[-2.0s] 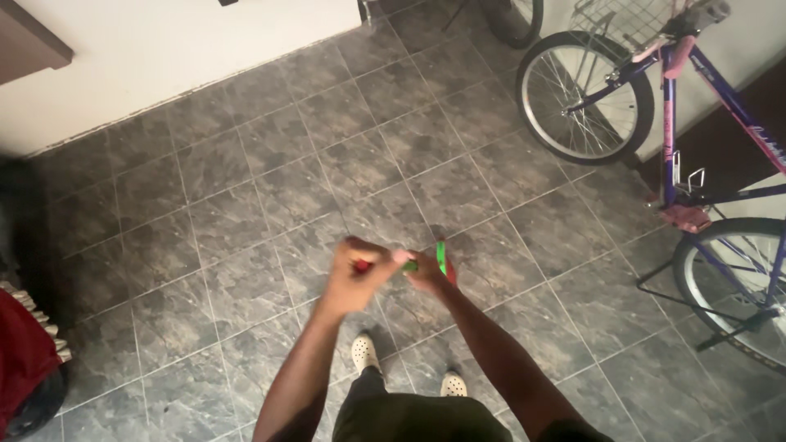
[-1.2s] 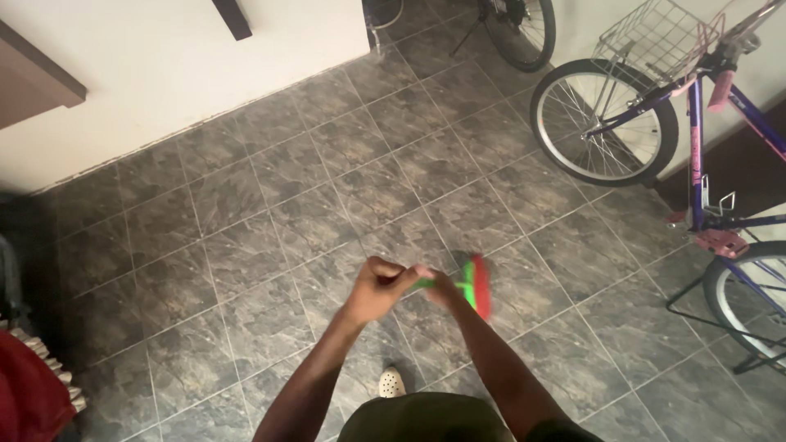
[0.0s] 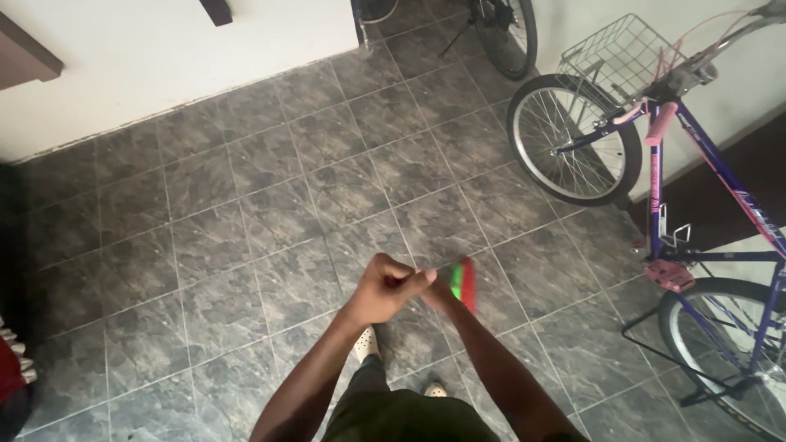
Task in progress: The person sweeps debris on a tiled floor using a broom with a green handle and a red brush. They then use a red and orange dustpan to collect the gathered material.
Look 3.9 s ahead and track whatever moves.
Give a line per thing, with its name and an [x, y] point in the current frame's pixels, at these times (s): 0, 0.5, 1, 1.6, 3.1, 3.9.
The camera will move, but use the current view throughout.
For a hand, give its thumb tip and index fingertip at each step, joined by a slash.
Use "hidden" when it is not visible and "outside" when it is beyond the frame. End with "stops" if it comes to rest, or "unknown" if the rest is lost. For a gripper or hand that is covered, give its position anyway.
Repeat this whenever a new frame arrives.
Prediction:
green broom with red brush: [445, 284] [403, 268] [400, 270] [364, 268] [431, 331] [423, 298]
left hand: [427, 277]/[400, 298] [323, 224]/[312, 249] [338, 227]/[332, 249] [289, 228]/[275, 255] [393, 272]/[367, 288] [377, 202]/[366, 219]
right hand: [412, 284]/[404, 269] [400, 270]/[396, 262] [397, 273]/[398, 261] [369, 272]/[366, 262] [418, 328]/[435, 314] [422, 294]/[429, 291]

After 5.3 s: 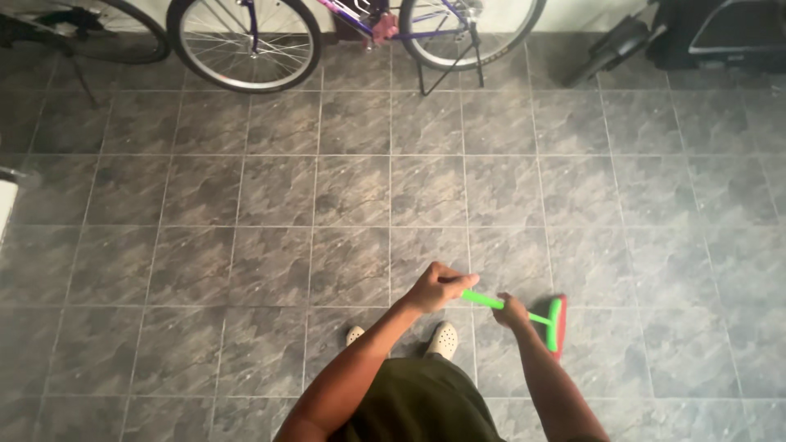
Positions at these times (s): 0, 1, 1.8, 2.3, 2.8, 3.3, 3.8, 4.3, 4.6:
green broom with red brush: [506, 306] [558, 337] [517, 255] [515, 344] [528, 247] [565, 399] [591, 412] [683, 423] outside
left hand: [475, 281]/[449, 301] [535, 297]/[528, 303] [547, 239]/[514, 216] [525, 296]/[492, 276] [557, 233]/[522, 220] [585, 324]/[555, 314] [665, 399]/[620, 374] outside/[780, 430] outside
right hand: [490, 304]/[494, 289] [529, 322]/[542, 317] [478, 257]/[485, 250] [500, 336]/[506, 335] [489, 247]/[500, 243] [543, 378]/[562, 379] [553, 382]/[556, 370] [608, 386]/[622, 373] outside

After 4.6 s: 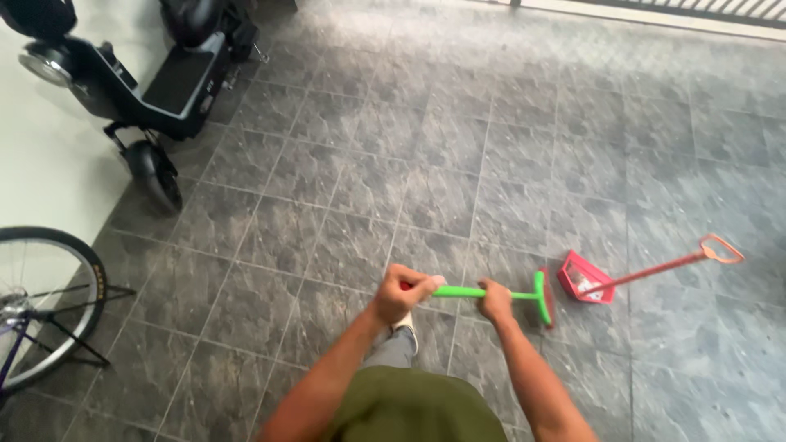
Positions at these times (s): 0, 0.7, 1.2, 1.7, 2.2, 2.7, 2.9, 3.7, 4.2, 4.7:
green broom with red brush: [485, 292] [421, 188] [560, 152] [539, 106] [588, 110] [552, 90] [544, 52] [597, 46] [555, 48] [580, 71]
left hand: [434, 278]/[413, 300] [410, 150]/[388, 168] [537, 117]/[518, 140] [578, 62]/[550, 83] [575, 78]/[566, 95] [578, 24]/[552, 46] outside [603, 10]/[594, 30] outside [579, 71]/[585, 89]
right hand: [475, 286]/[473, 274] [410, 212]/[406, 203] [536, 170]/[537, 167] [490, 142]/[484, 144] [557, 130]/[556, 125] [519, 124]/[513, 122] [504, 94]/[496, 91] [566, 85]/[564, 83] [520, 99]/[516, 101] [557, 99]/[556, 96]

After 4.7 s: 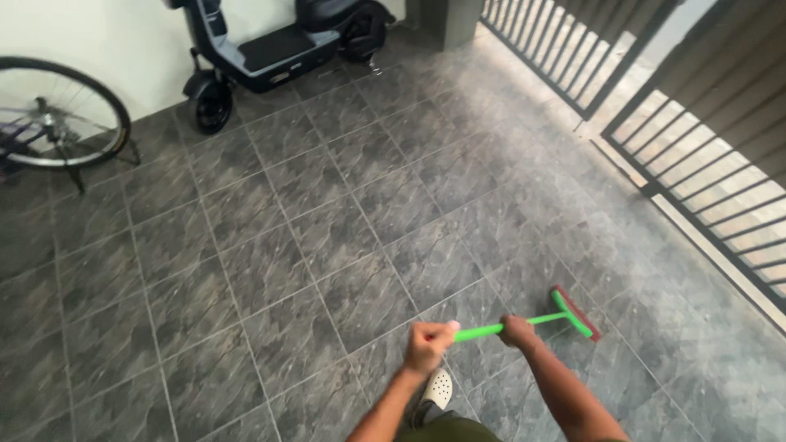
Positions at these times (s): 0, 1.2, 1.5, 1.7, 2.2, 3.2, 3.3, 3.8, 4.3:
green broom with red brush: [504, 328] [518, 434] outside outside outside outside outside outside outside
left hand: [455, 329]/[443, 351] outside outside outside outside outside outside outside outside
right hand: [491, 329]/[496, 325] [496, 416]/[501, 407] [504, 430]/[502, 423] [468, 440]/[466, 434] outside outside outside outside outside

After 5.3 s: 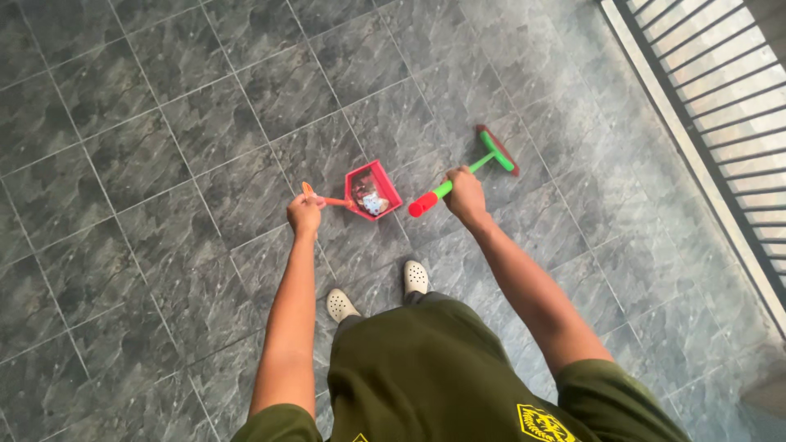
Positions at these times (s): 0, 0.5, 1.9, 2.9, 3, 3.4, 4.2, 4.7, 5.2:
green broom with red brush: [452, 184] [471, 179] [562, 238] [588, 210] [598, 220] [515, 162] [550, 153] [479, 102] [600, 118]
red dustpan with orange handle: [367, 193] [383, 187] [397, 191] stops
left hand: [312, 188]/[318, 189] [359, 155]/[356, 149] [549, 210]/[528, 235] [551, 179]/[546, 193] [569, 187]/[556, 206] [503, 128]/[493, 131] [529, 147]/[511, 163] [539, 36]/[510, 72] [608, 118]/[591, 135]
right hand: [444, 181]/[447, 181] [453, 183]/[458, 181] [543, 235]/[545, 225] [559, 211]/[560, 208] [574, 218]/[575, 215] [488, 169]/[483, 161] [532, 165]/[533, 163] [437, 138]/[439, 134] [564, 135]/[568, 132]

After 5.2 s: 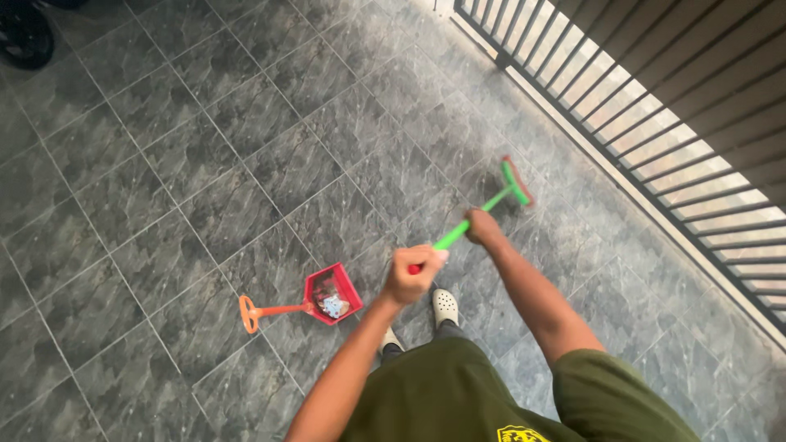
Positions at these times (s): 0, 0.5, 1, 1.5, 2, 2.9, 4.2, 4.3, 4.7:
green broom with red brush: [468, 225] [444, 235] [464, 215] [443, 225] [424, 182] [337, 191] [343, 246] [327, 250] [272, 259]
red dustpan with orange handle: [328, 296] [328, 296] [328, 296] [328, 296] [328, 296] [328, 296] [321, 305] [313, 303] [288, 309]
left hand: [442, 255]/[434, 270] [425, 221]/[419, 249] [423, 237]/[419, 244] [415, 237]/[417, 249] [357, 176]/[362, 181] [221, 173]/[233, 214] [276, 305]/[259, 310] [270, 309]/[261, 300] [189, 304]/[193, 298]
right hand: [460, 228]/[463, 223] [427, 242]/[424, 243] [444, 222]/[442, 220] [424, 235]/[419, 229] [413, 198]/[404, 193] [334, 206]/[334, 204] [336, 250]/[340, 248] [323, 256]/[326, 255] [271, 268]/[274, 264]

